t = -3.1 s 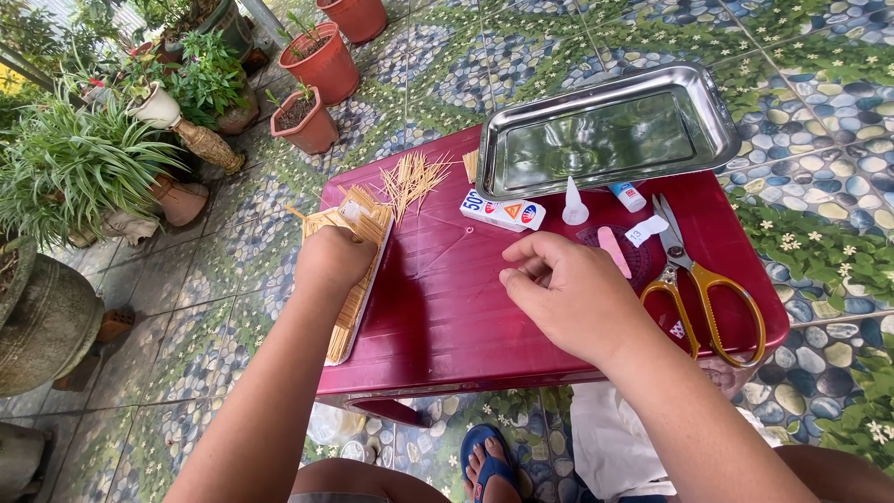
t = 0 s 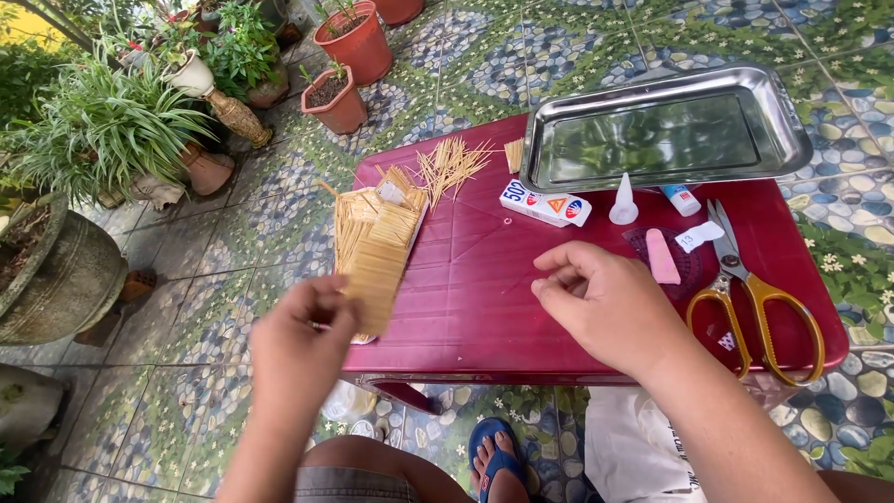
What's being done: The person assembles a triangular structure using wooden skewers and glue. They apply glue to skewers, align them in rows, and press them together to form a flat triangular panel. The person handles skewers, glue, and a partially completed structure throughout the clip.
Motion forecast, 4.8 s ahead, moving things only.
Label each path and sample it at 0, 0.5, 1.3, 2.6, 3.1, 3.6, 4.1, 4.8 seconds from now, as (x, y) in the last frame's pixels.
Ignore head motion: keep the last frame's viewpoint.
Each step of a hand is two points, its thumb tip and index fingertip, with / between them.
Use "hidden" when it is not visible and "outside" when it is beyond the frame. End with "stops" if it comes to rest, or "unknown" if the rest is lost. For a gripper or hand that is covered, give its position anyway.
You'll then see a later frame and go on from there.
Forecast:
large triangular skewer panel: (372, 235) (372, 235) (360, 246) (502, 306) (490, 294) stops
long rectangular skewer panel: (372, 285) (501, 371) (524, 307) (655, 212) (499, 307) (467, 321) (469, 324) (461, 338)
left hand: (353, 311)/(350, 295) (469, 381)/(465, 357) (363, 318)/(316, 299) (414, 382)/(424, 301) (395, 348)/(401, 320) (423, 372)/(422, 353) (423, 364)/(426, 362) (416, 351)/(410, 350)
right hand: (536, 290)/(532, 273) (508, 366)/(522, 366) (541, 311)/(538, 305) (667, 206)/(673, 191) (510, 308)/(518, 291) (473, 324)/(485, 308) (476, 331)/(489, 311) (475, 345)/(488, 329)

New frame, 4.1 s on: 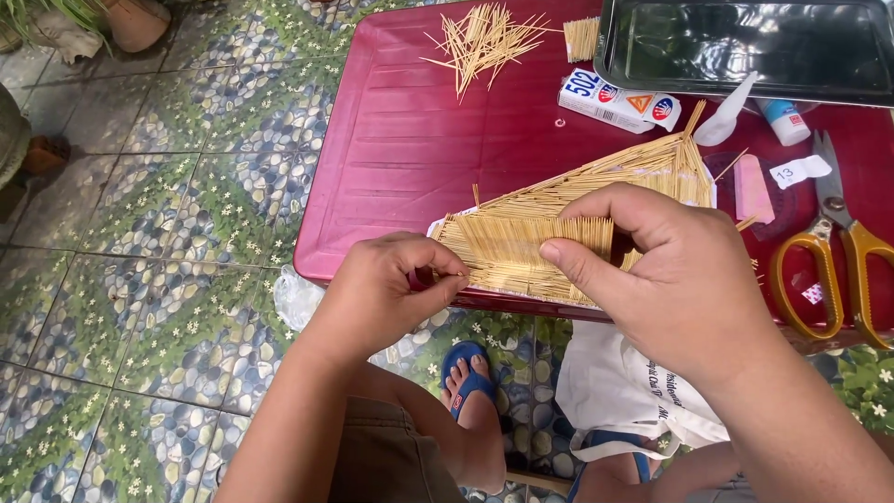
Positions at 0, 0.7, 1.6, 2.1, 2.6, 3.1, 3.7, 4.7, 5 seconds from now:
long rectangular skewer panel: (538, 240) (520, 257) (521, 260) (522, 265) (521, 266) (522, 267) (521, 276) stops
left hand: (458, 283)/(462, 281) (456, 266)/(449, 264) (455, 264)/(450, 263) (456, 268)/(451, 268) (457, 269)/(450, 267) (457, 269)/(452, 268) (459, 278)/(461, 276) (455, 291)/(452, 289) (461, 289)/(452, 288)
right hand: (551, 250)/(566, 226) (540, 267)/(554, 250) (542, 268)/(548, 256) (544, 271)/(548, 262) (544, 272)/(547, 265) (544, 272)/(546, 263) (542, 286)/(540, 279) (544, 302)/(550, 283) (547, 300)/(559, 283)

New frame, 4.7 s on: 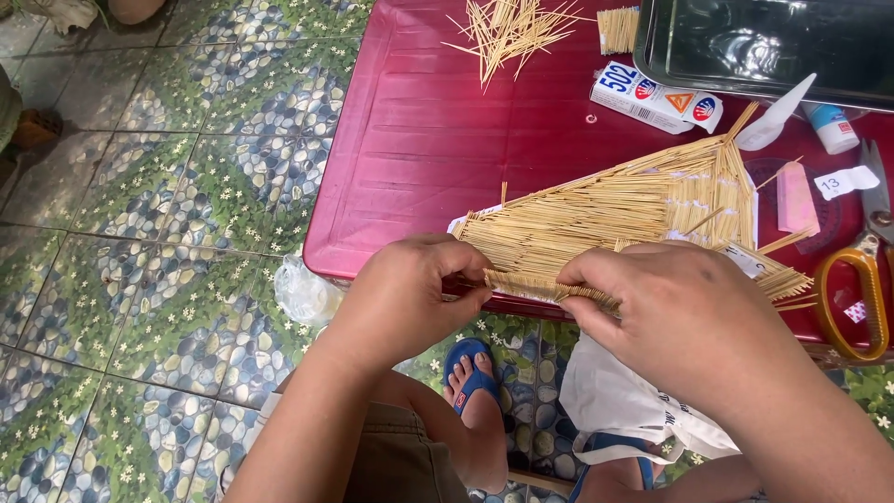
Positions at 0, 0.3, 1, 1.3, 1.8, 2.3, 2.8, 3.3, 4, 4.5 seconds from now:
right hand: (574, 308)/(579, 288) (577, 306)/(589, 289) (576, 307)/(592, 296) (576, 312)/(596, 297) (606, 307)/(609, 302) (608, 308)/(615, 312) (603, 307)/(615, 313) (609, 306)/(633, 326) (606, 310)/(633, 326) (612, 326)/(618, 308)

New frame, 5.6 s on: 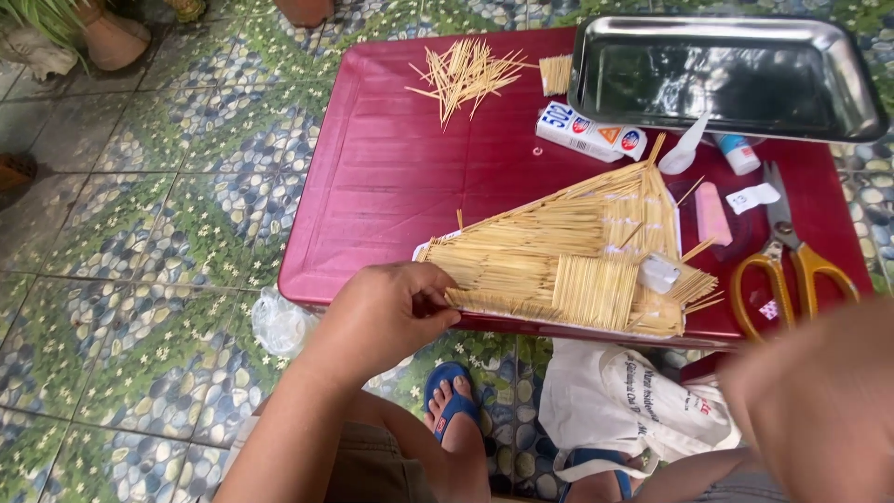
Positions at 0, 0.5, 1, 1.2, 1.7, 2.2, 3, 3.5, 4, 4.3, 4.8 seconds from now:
left hand: (451, 317)/(449, 302) (451, 319)/(454, 290) (460, 321)/(460, 278) (465, 322)/(465, 279) (470, 320)/(471, 275) (470, 320)/(472, 278) (466, 311)/(463, 287) stops
right hand: (808, 421)/(803, 436) outside unknown

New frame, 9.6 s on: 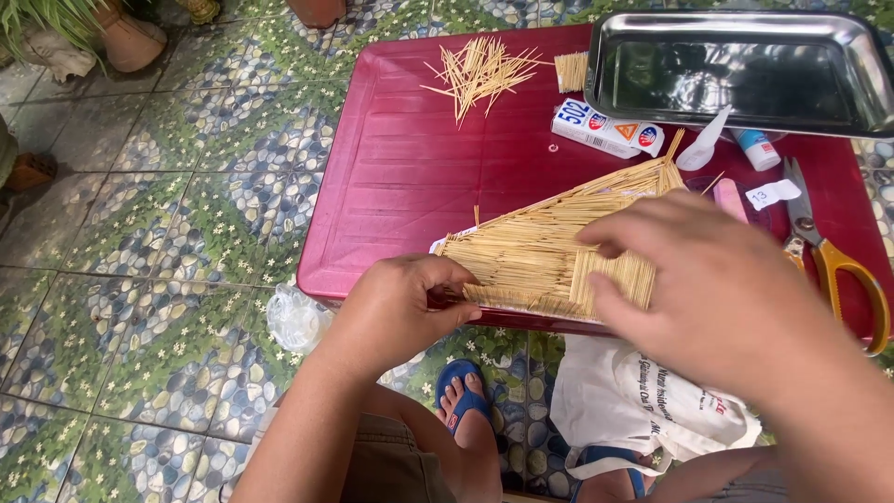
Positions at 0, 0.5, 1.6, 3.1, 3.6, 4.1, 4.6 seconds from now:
small square skewer panel: (603, 279) (603, 279) (603, 279) (614, 303) (602, 311) (608, 310) (609, 305)
left hand: (476, 314)/(468, 287) (449, 270)/(457, 249) (562, 241)/(571, 235) (605, 278)/(575, 302) (547, 318)/(565, 300) (559, 311)/(564, 295) (551, 305)/(554, 294)
right hand: (596, 282)/(586, 239) (809, 163)/(798, 163) (814, 190)/(789, 205) (649, 302)/(642, 301) (650, 306)/(648, 321) (653, 297)/(657, 307) (656, 289)/(663, 307)

